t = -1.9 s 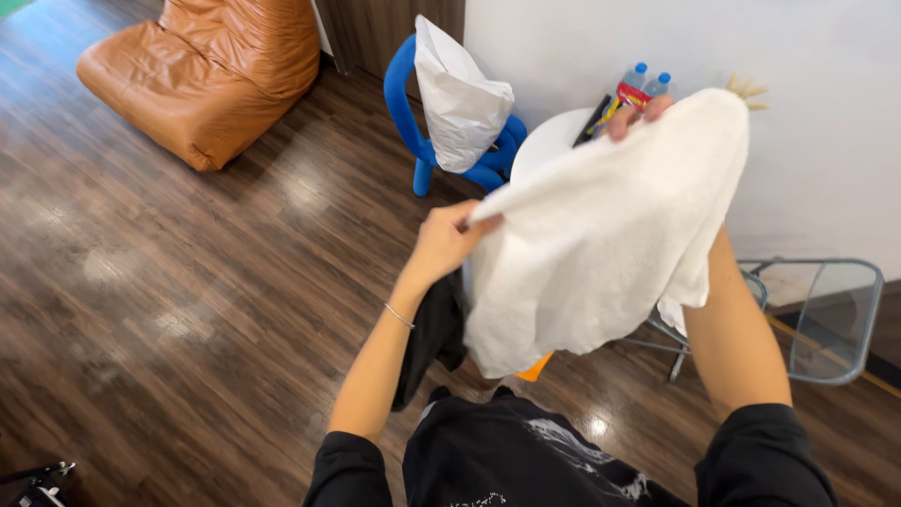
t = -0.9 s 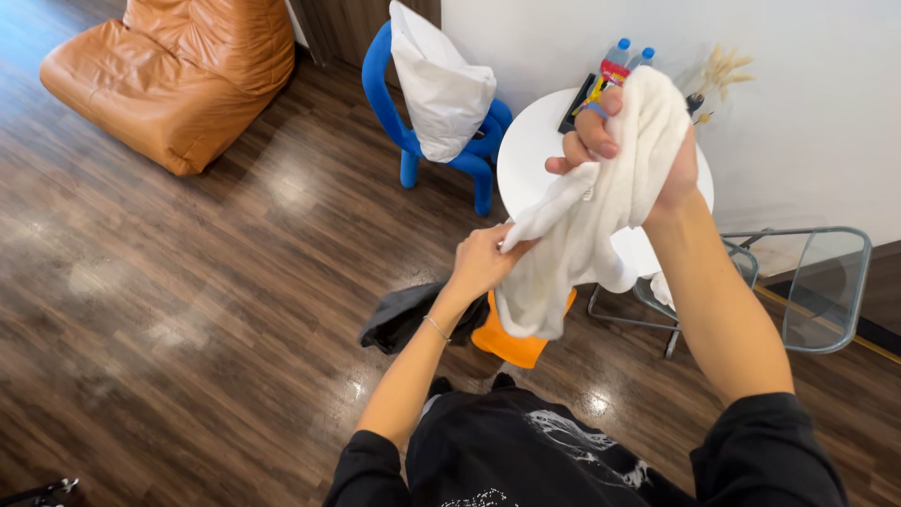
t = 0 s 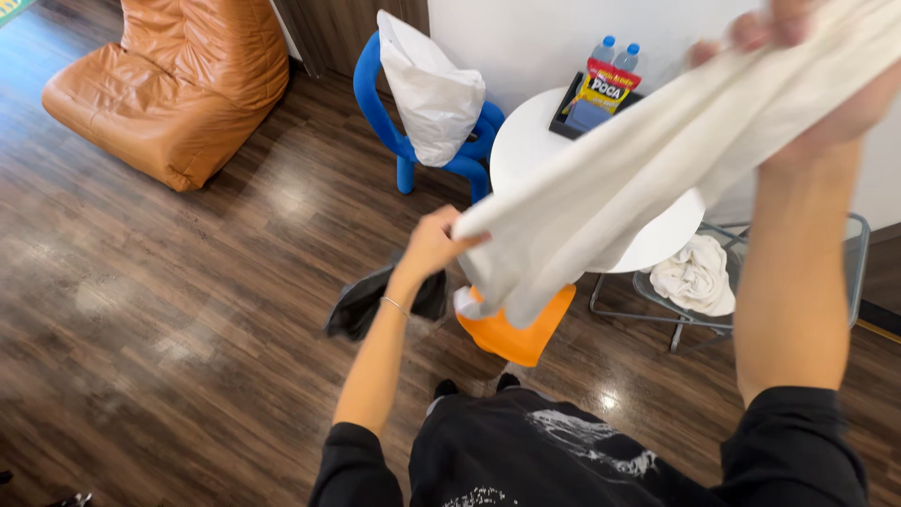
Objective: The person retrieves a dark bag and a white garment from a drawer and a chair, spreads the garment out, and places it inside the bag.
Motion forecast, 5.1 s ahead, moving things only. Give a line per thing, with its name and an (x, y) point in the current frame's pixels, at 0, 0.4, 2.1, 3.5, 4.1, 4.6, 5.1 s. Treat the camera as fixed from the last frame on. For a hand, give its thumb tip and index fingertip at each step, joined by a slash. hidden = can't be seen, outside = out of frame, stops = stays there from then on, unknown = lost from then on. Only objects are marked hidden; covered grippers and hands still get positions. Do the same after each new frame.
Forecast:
white towel-like garment: (648, 162) (616, 176) (592, 172) (599, 274) (539, 319) (546, 329) (477, 346)
dark gray fabric bag: (373, 303) (383, 255) (346, 292) (392, 295) (359, 267) (404, 279) (491, 237)
left hand: (488, 232)/(469, 227) (421, 170)/(424, 173) (381, 132)/(388, 131) (348, 309)/(374, 274) (411, 165)/(390, 128) (397, 233)/(403, 229) (482, 224)/(478, 216)
right hand: (873, 15)/(785, 45) outside/(837, 15) (792, 59)/(777, 44) (635, 230)/(633, 217) (570, 269)/(556, 256) (557, 279)/(545, 264) (481, 287)/(465, 279)

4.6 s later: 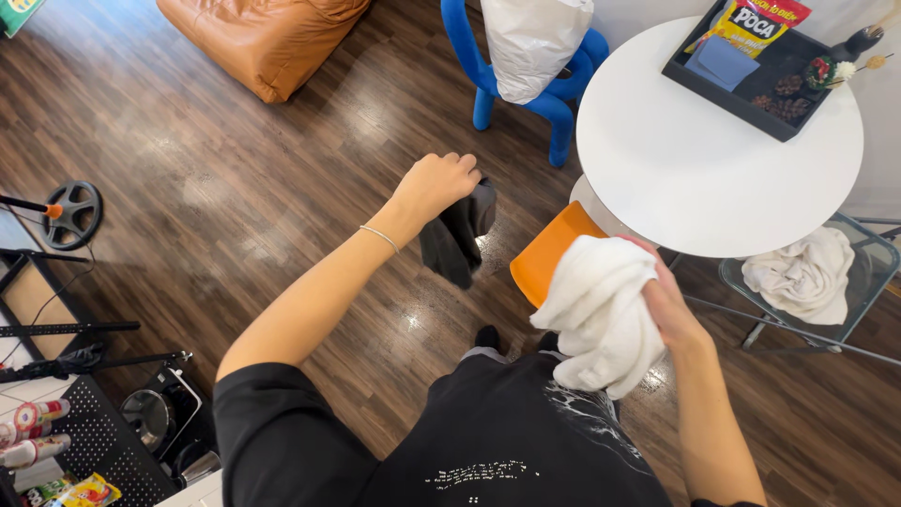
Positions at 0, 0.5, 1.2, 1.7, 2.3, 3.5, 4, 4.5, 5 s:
white towel-like garment: (602, 313) (517, 315) (558, 237) (520, 290) (546, 296) (518, 313) (502, 276) (512, 326) (560, 370)
dark gray fabric bag: (459, 232) (561, 205) (572, 149) (495, 179) (538, 207) (511, 223) (525, 267) (501, 238) (550, 278)
left hand: (459, 182)/(466, 178) (553, 189)/(551, 179) (557, 251)/(528, 195) (559, 229)/(558, 216) (541, 245)/(524, 206) (520, 222)/(530, 218) (492, 211)/(511, 207) (528, 230)/(549, 233) (484, 209)/(510, 207)
right hand: (629, 262)/(619, 242) (539, 255)/(524, 243) (603, 192)/(577, 181) (547, 246)/(544, 225) (563, 225)/(544, 221) (543, 290)/(538, 286) (561, 289)/(567, 274) (537, 290)/(539, 277) (561, 320)/(565, 303)

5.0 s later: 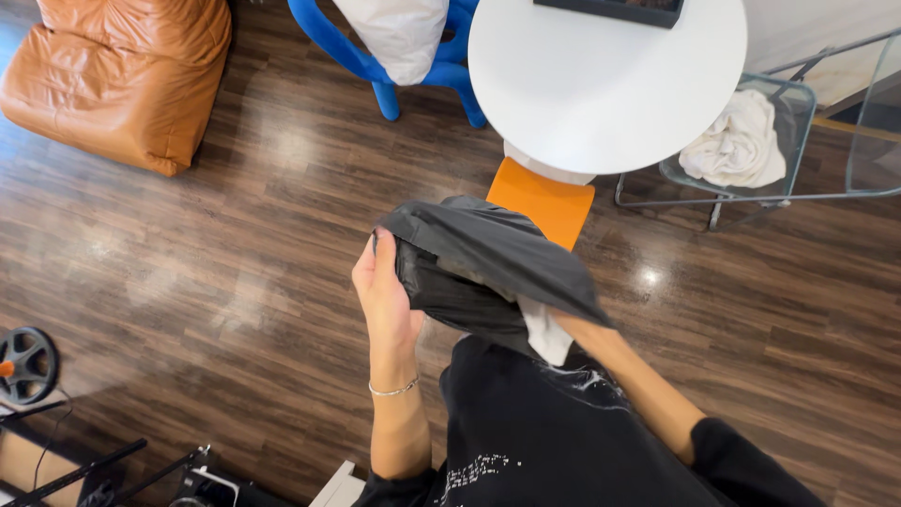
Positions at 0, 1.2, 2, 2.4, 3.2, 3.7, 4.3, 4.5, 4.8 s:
white towel-like garment: (543, 328) (434, 268) (508, 236) (529, 246) (529, 246) (529, 246) (529, 246) hidden hidden
dark gray fabric bag: (481, 265) (464, 259) (559, 201) (526, 222) (528, 221) (533, 215) (511, 201) (502, 201) (518, 189)
crumpled white towel: (735, 142) (735, 142) (735, 142) (735, 142) (757, 146) (738, 227) (627, 238) (608, 231) (565, 281)
left hand: (381, 232)/(408, 218) (386, 227)/(398, 213) (493, 196)/(494, 193) (488, 206)/(483, 209) (487, 215)/(484, 223) (478, 213)/(482, 220) (480, 211)/(487, 214) (482, 217)/(490, 222) (484, 209)/(491, 204)
right hand: (513, 295)/(513, 275) (553, 236)/(554, 242) (658, 202)/(666, 199) (703, 159)/(763, 127) (784, 168)/(796, 162) (855, 231)/(823, 215) (684, 190)/(663, 185) (654, 186)/(636, 181) (576, 234)/(568, 236)

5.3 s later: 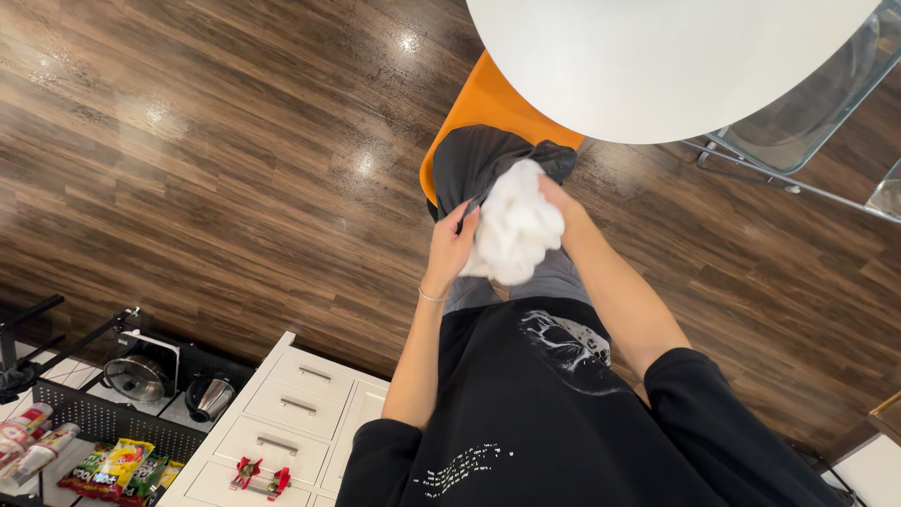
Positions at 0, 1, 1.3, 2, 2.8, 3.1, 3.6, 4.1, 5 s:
dark gray fabric bag: (476, 162) (473, 163) (488, 163) (490, 169) (498, 168) (495, 159) (494, 170) (491, 191) (490, 187)
crumpled white towel: (514, 225) (494, 194) (505, 192) (492, 197) (472, 195) (501, 192) (495, 201) (507, 217) (508, 208)
left hand: (476, 212)/(483, 204) (461, 205)/(472, 201) (461, 214)/(472, 213) (428, 201)/(439, 199) (429, 179)/(441, 178) (429, 183)/(440, 177) (427, 195)/(434, 189) (430, 215)/(432, 207) (434, 218)/(440, 210)
right hand: (519, 173)/(502, 175) (493, 187)/(506, 177) (488, 178)/(494, 167) (526, 197)/(572, 166) (500, 180)/(509, 167) (537, 216)/(546, 196) (530, 213)/(561, 185) (550, 222)/(572, 205) (537, 208)/(542, 204)

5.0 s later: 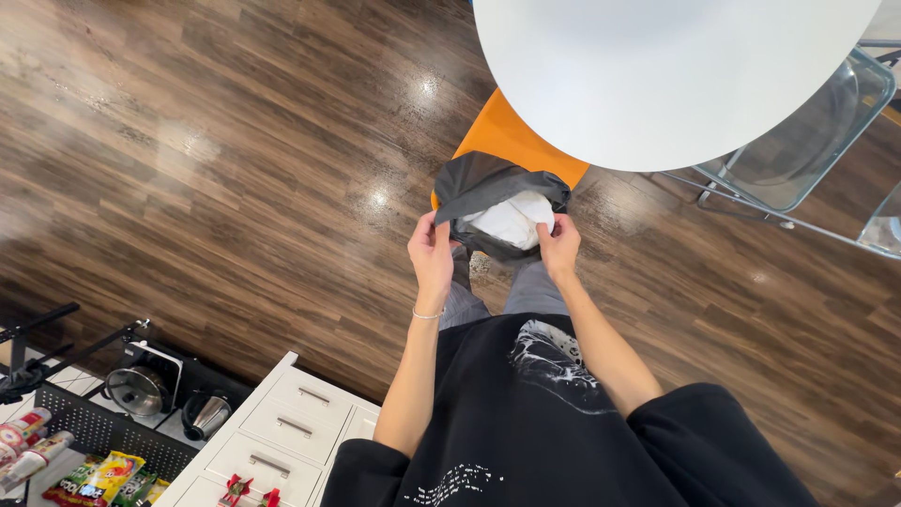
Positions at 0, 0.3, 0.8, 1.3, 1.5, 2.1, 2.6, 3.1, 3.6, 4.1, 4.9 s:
dark gray fabric bag: (496, 194) (495, 185) (493, 189) (484, 206) (477, 214) (453, 220) (453, 220) (453, 220) hidden hidden hidden
crumpled white towel: (512, 218) (511, 214) (524, 219) (538, 228) (537, 229) (537, 231) (537, 231) hidden hidden hidden hidden
left hand: (443, 218)/(449, 211) (462, 218)/(468, 215) (481, 227)/(474, 216) (486, 236)/(474, 225) (466, 241)/(457, 232) (368, 297)/(364, 283) (323, 371)/(313, 356) (1, 500)/outside outside outside outside
right hand: (540, 222)/(545, 218) (527, 224)/(540, 206) (536, 240)/(557, 220) (526, 246)/(535, 229) (506, 235)/(511, 224) (501, 265)/(507, 249) (380, 329)/(370, 310) (25, 455)/outside outside outside outside

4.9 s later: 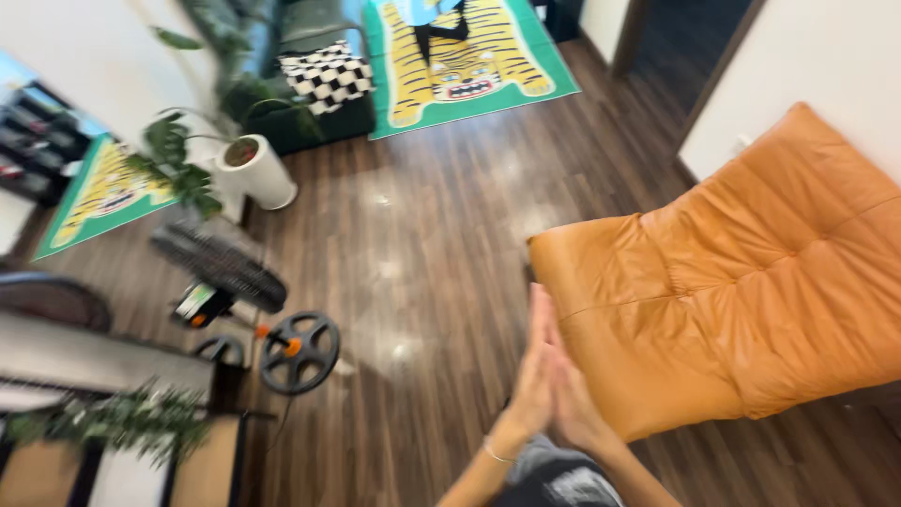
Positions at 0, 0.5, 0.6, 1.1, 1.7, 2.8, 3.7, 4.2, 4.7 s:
left hand: (551, 346)/(539, 289) (458, 78)/(459, 72) (468, 43)/(471, 38) outside outside outside outside outside (329, 7)/(328, 18)
right hand: (563, 355)/(552, 300) (498, 70)/(494, 61) (518, 42)/(514, 38) outside outside outside outside outside outside

